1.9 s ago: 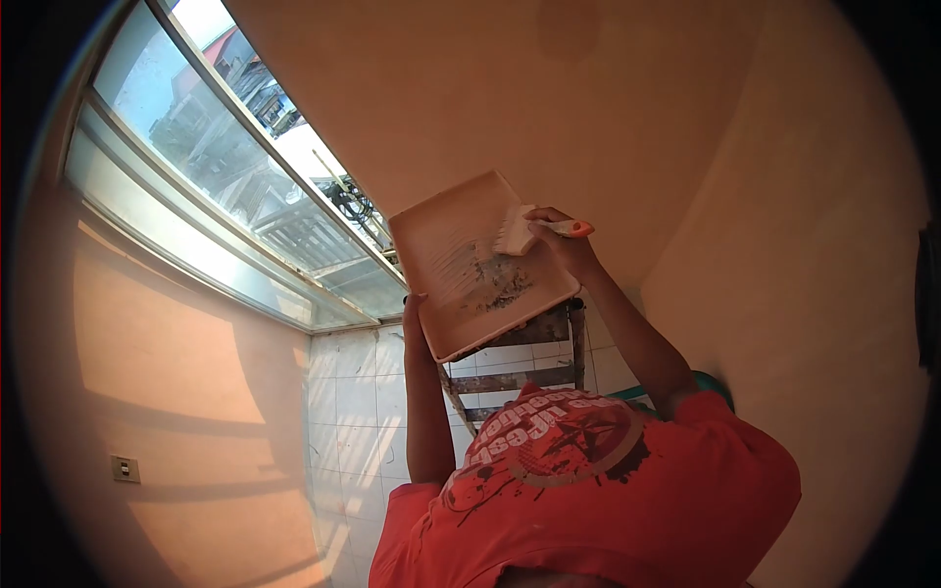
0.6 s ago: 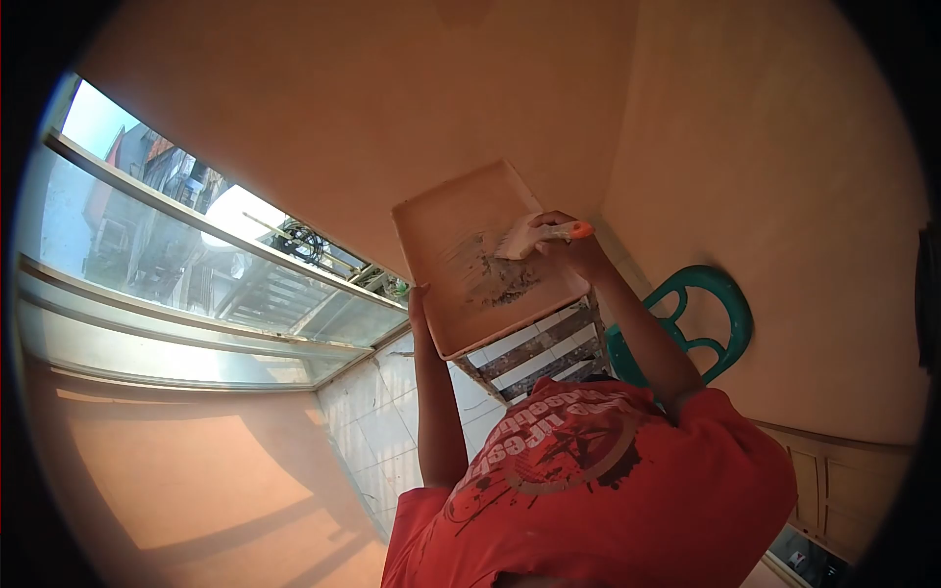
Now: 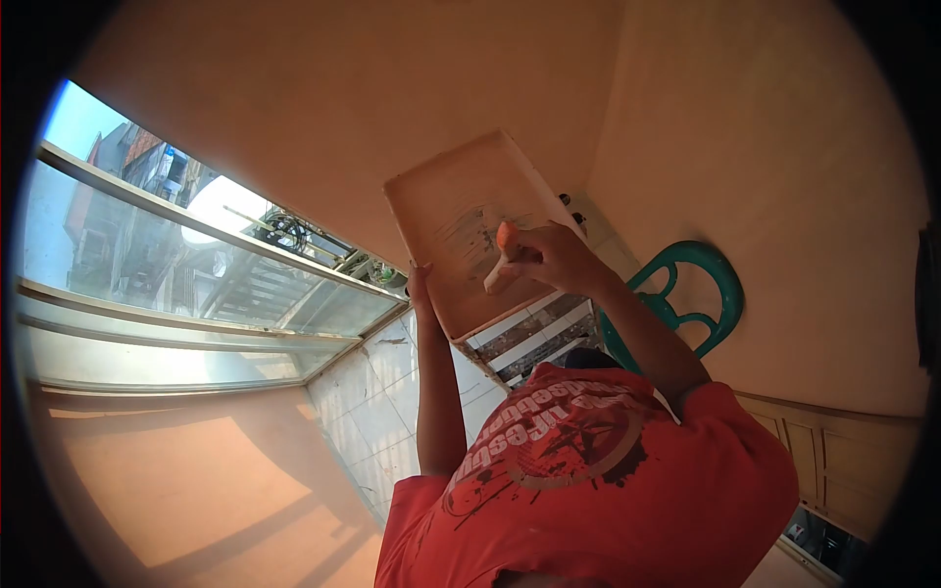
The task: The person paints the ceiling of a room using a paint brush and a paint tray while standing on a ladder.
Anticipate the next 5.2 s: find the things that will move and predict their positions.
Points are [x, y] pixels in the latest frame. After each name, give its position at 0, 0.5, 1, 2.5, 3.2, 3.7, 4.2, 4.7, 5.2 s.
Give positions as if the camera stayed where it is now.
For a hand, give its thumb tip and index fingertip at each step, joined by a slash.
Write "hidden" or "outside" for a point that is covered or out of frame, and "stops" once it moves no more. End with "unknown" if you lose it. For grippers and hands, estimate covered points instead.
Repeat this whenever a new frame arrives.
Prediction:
rectangular paint tray coated in peach paint: [479, 235] [481, 235] [478, 232] [480, 230] [420, 196] [423, 197] stops
wide paint brush with orange-tipped handle: [504, 262] [491, 262] [506, 253] [505, 248] [493, 119] [495, 123] [509, 136] [519, 132] [519, 64]
left hand: [423, 265]/[442, 249] [420, 266]/[437, 248] [420, 270]/[435, 253] [425, 274]/[432, 256] [401, 254]/[405, 235] [392, 241]/[400, 227] [398, 244]/[402, 227] stops
right hand: [510, 271]/[517, 256] [496, 273]/[507, 256] [518, 264]/[518, 243] [518, 257]/[518, 240] [494, 116]/[488, 117] [498, 123]/[493, 118] [513, 138]/[507, 130] [543, 125]/[527, 122] [548, 64]/[536, 60]

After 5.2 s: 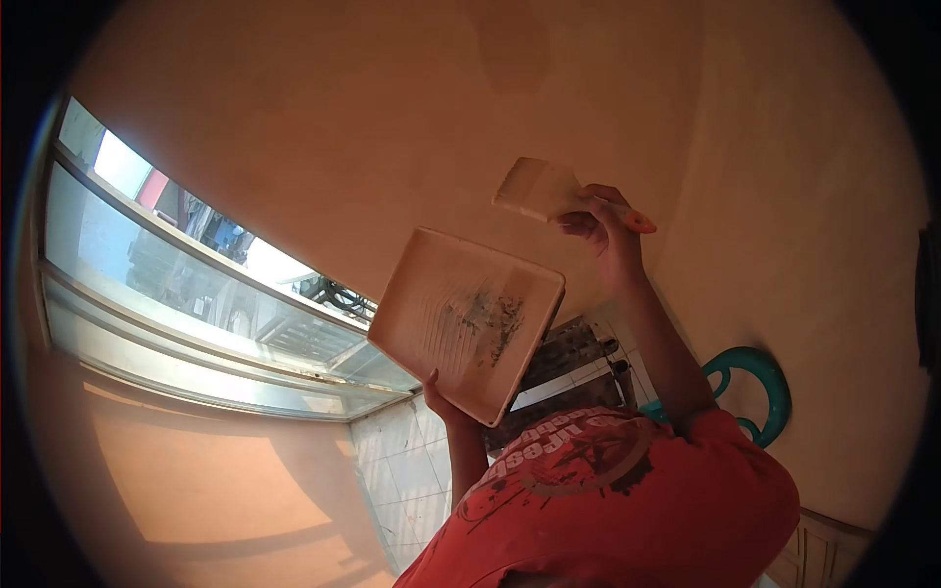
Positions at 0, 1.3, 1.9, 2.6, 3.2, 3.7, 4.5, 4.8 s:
wide paint brush with orange-tipped handle: [565, 198] [543, 115] [545, 106] [550, 92] [558, 101] [572, 128] [561, 87] [575, 152]
right hand: [597, 201]/[585, 193] [545, 116]/[541, 114] [543, 104]/[540, 104] [552, 85]/[548, 85] [560, 103]/[553, 99] [571, 133]/[567, 127] [562, 103]/[554, 87] [573, 164]/[568, 151]

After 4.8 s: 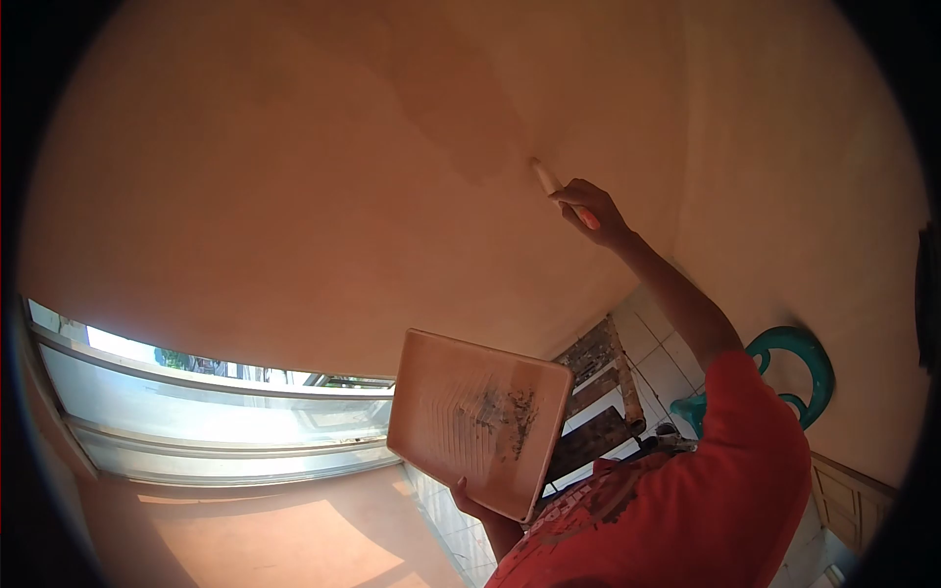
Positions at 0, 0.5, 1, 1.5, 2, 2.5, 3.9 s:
rectangular paint tray coated in peach paint: [479, 422] [479, 423] [477, 422] [479, 423] [468, 441] [467, 437] [475, 426]
wide paint brush with orange-tipped handle: [562, 193] [554, 188] [549, 193] [552, 256] [508, 460] [504, 471] [549, 451]
right hand: [563, 207]/[552, 196] [555, 209]/[546, 200] [551, 216]/[542, 209] [570, 238]/[555, 243] [496, 464]/[520, 444] [494, 481]/[517, 457] [547, 450]/[544, 443]

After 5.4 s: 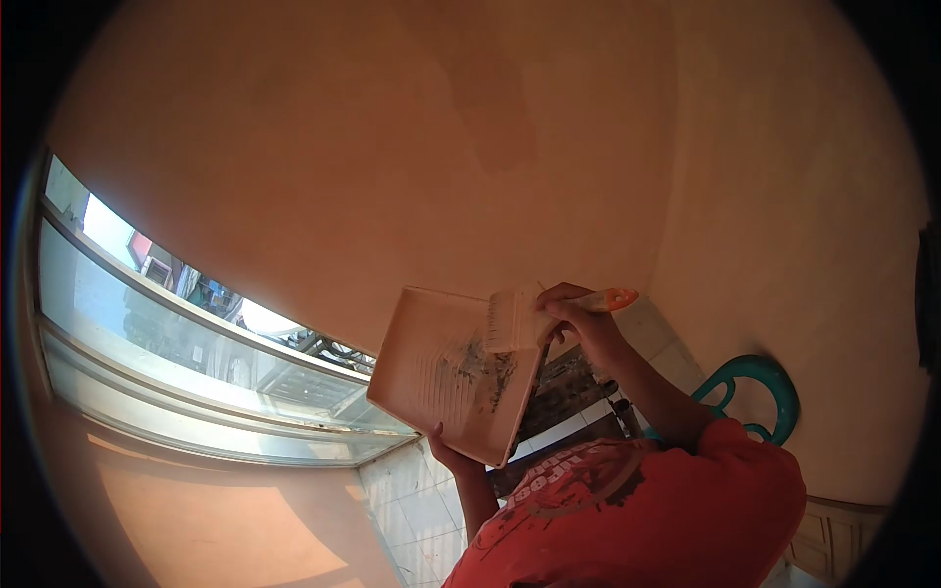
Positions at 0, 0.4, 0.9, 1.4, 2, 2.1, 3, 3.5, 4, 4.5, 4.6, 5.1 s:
wide paint brush with orange-tipped handle: [548, 312] [551, 311] [540, 183] [538, 208] [537, 211] [530, 187] [514, 186] [519, 169] [486, 364] [493, 367] [491, 354] [508, 352]
right hand: [552, 307]/[539, 310] [543, 306]/[536, 312] [537, 179]/[533, 180] [534, 204]/[530, 203] [531, 206]/[527, 203] [526, 182]/[521, 178] [512, 189]/[510, 185] [517, 159]/[511, 132] [475, 375]/[479, 365] [480, 380]/[495, 368] [477, 358]/[489, 355] [513, 342]/[505, 339]

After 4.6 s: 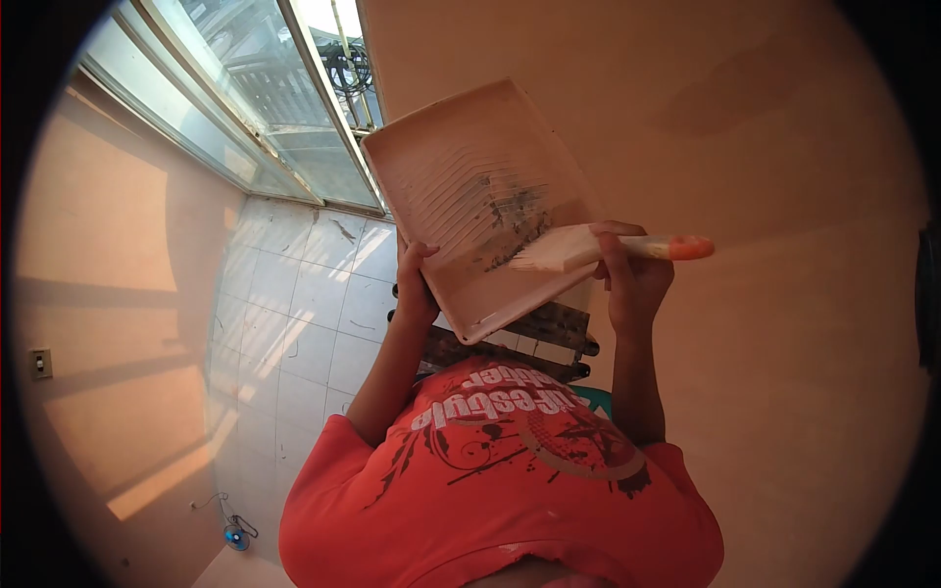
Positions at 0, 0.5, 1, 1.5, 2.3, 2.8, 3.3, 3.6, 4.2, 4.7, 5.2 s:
wide paint brush with orange-tipped handle: [598, 247] [612, 261] [621, 288] [614, 300] [596, 277] [601, 269] [609, 263] [621, 266] [686, 215] [717, 152] [697, 164]
left hand: [430, 250]/[424, 212] [431, 251]/[427, 211] [437, 247]/[445, 211] [435, 253]/[445, 217] [431, 249]/[439, 218] [431, 249]/[439, 220] [435, 250]/[444, 219] [436, 254]/[443, 224] [438, 252]/[441, 216] [434, 245]/[428, 221] [428, 248]/[427, 226]
right hand: [589, 238]/[586, 242] [630, 261]/[618, 247] [617, 280]/[607, 271] [612, 298]/[599, 292] [595, 278]/[582, 270] [597, 273]/[587, 266] [612, 271]/[603, 259] [621, 262]/[612, 250] [689, 209]/[684, 199] [721, 147]/[717, 140] [703, 157]/[699, 150]

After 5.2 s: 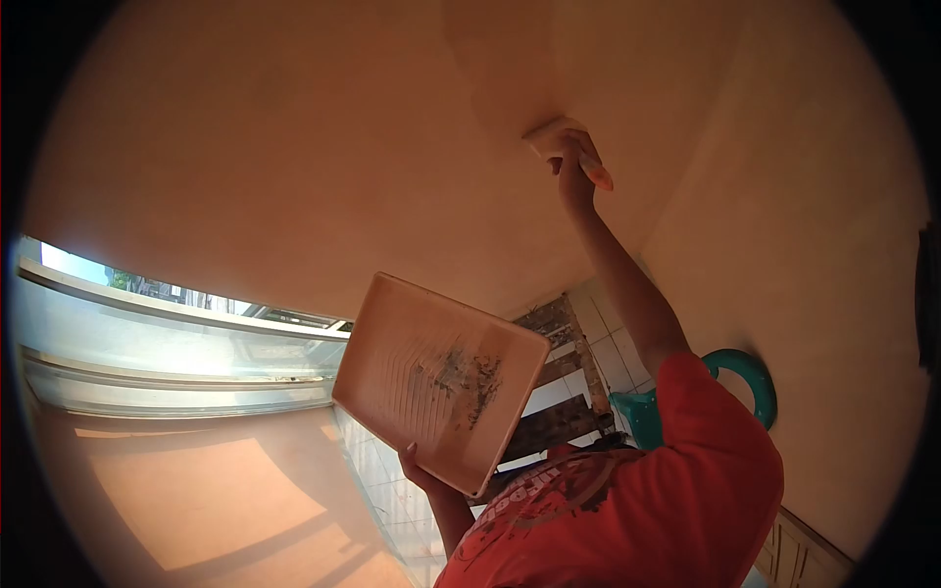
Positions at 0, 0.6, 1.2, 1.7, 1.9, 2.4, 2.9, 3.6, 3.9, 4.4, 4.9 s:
rectangular paint tray coated in peach paint: [440, 382] [438, 382] [438, 382] [438, 383] [438, 383] [437, 383] [437, 383] [437, 383] [437, 385] [436, 395] [426, 403]
wide paint brush with orange-tipped handle: [569, 150] [558, 161] [565, 161] [575, 182] [581, 155] [568, 158] [569, 152] [583, 183] [619, 248] [610, 365] [486, 448]
right hand: [566, 138]/[557, 135] [556, 151]/[550, 148] [565, 155]/[559, 150] [569, 179]/[567, 169] [573, 156]/[571, 143] [558, 161]/[557, 145] [565, 164]/[548, 146] [576, 189]/[568, 175] [612, 245]/[606, 237] [611, 373]/[607, 333] [472, 458]/[477, 433]

